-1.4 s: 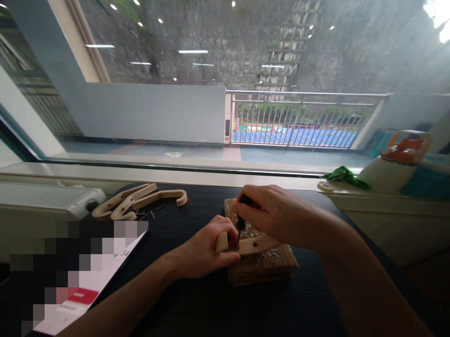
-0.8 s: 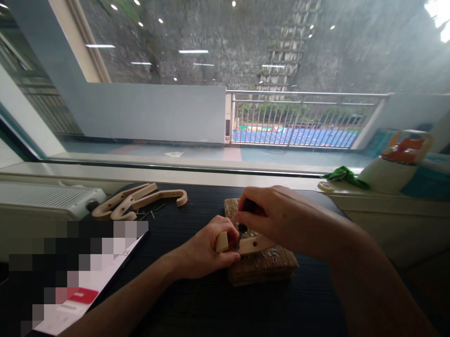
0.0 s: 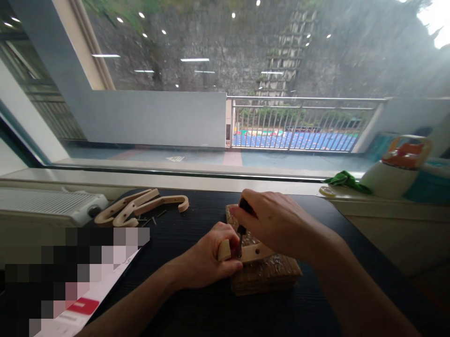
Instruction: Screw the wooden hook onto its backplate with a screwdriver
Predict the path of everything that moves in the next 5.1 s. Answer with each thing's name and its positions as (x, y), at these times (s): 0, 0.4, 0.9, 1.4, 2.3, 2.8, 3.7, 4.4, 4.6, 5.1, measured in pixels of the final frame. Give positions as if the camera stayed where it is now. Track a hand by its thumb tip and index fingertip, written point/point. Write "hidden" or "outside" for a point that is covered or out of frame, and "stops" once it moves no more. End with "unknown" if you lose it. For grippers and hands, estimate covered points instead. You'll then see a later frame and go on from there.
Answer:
black-handled screwdriver: (243, 223) (251, 232) (249, 232) (251, 234) (249, 228) (246, 229) (247, 226) (246, 223) stops
right hand: (236, 209)/(247, 218) (251, 231)/(256, 237) (247, 232)/(254, 242) (253, 241)/(251, 247) (245, 223)/(257, 232) (244, 227)/(249, 235) (243, 218)/(254, 226) (240, 212)/(248, 222) (238, 218)/(247, 226) (237, 219)/(254, 227)

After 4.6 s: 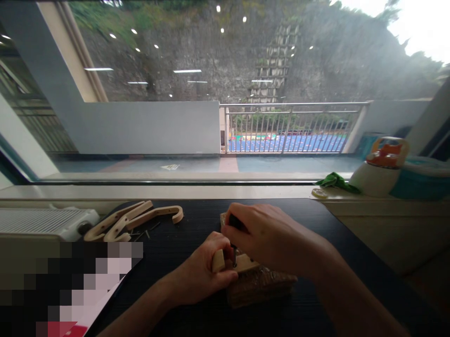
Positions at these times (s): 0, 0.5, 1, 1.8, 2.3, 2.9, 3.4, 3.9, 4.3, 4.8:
black-handled screwdriver: (234, 233) (234, 232) (238, 235) (241, 234) (239, 237) (238, 237) (230, 247) (236, 237) (239, 235) (230, 235)
wooden hook: (239, 263) (239, 262) (239, 264) (239, 263) (239, 263) (239, 264) (219, 263) (239, 264) stops
right hand: (228, 226)/(238, 234) (228, 227)/(244, 235) (234, 238)/(240, 246) (235, 226)/(248, 238) (235, 237)/(238, 244) (235, 241)/(238, 248) (230, 255)/(234, 257) (234, 239)/(239, 241) (237, 232)/(243, 240) (230, 238)/(236, 243)

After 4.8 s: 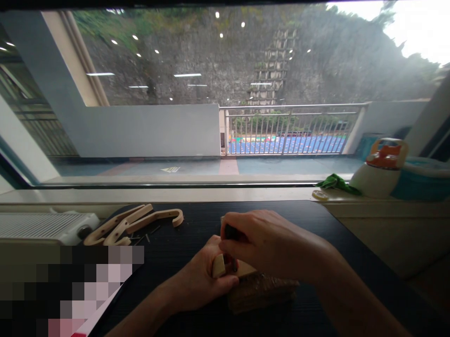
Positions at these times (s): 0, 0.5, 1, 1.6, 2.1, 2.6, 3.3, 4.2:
black-handled screwdriver: (230, 239) (234, 242) (237, 236) (240, 236) (238, 238) (226, 237) (224, 235) (229, 236)
right hand: (230, 242)/(236, 247) (234, 248)/(237, 250) (235, 236)/(247, 241) (235, 229)/(243, 234) (233, 239)/(242, 243) (220, 238)/(232, 242) (218, 233)/(230, 238) (226, 240)/(237, 248)

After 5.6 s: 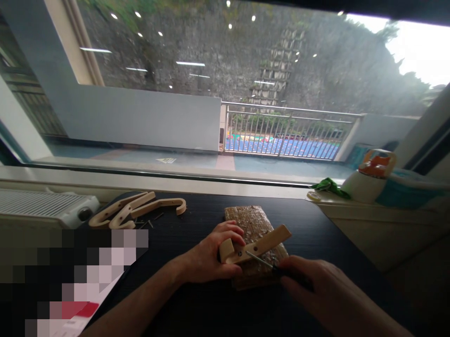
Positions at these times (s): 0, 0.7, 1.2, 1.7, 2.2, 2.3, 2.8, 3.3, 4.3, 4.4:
black-handled screwdriver: (278, 271) (244, 230) (246, 214) (243, 230) (243, 231) (245, 236) (270, 220) (269, 249) (253, 251) (252, 249)
wooden hook: (246, 252) (243, 256) (246, 255) (247, 259) (248, 259) (249, 263) stops
left hand: (239, 276)/(246, 249) (243, 273)/(246, 246) (243, 272)/(245, 248) (244, 276)/(247, 246) (246, 281)/(247, 252) (246, 282)/(248, 253) (237, 294)/(247, 257) (241, 288)/(246, 254) (244, 284)/(252, 261) (244, 284)/(252, 262)
right hand: (283, 279)/(273, 273) (238, 221)/(244, 226) (238, 219)/(238, 226) (237, 223)/(241, 230) (238, 222)/(241, 227) (237, 228)/(241, 234) (266, 224)/(259, 217) (274, 254)/(265, 262) (261, 255)/(261, 270) (259, 250)/(262, 265)

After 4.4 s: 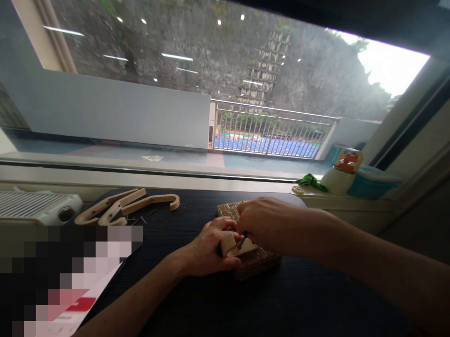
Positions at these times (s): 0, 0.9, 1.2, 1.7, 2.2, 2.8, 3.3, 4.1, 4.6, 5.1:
black-handled screwdriver: (245, 233) (244, 228) (244, 231) (242, 227) (246, 223) (243, 230) (246, 231) (246, 227) (247, 226) (247, 222)
left hand: (238, 266)/(245, 247) (240, 260)/(243, 250) (239, 259)/(241, 250) (237, 263)/(242, 234) (239, 258)/(241, 246) stops
right hand: (252, 233)/(255, 245) (251, 231)/(252, 240) (245, 231)/(248, 233) (249, 230)/(244, 232) (245, 228)/(246, 229) (240, 225)/(249, 233) (245, 225)/(251, 234) (247, 220)/(249, 229) (249, 219)/(250, 228) (245, 214)/(251, 223)

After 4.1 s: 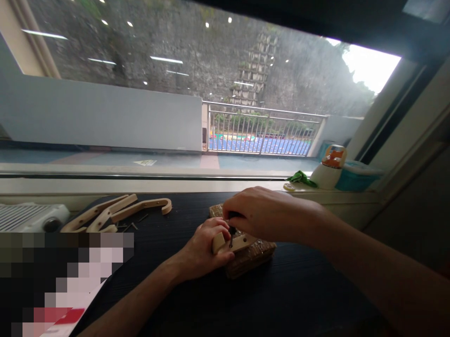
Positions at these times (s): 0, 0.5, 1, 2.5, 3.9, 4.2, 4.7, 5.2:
right hand: (234, 219)/(236, 228) (235, 218)/(237, 226) (232, 213)/(239, 221) (234, 213)/(234, 218) (232, 218)/(234, 225) (238, 221)/(234, 229) (232, 218)/(235, 224) (232, 219)/(232, 224)

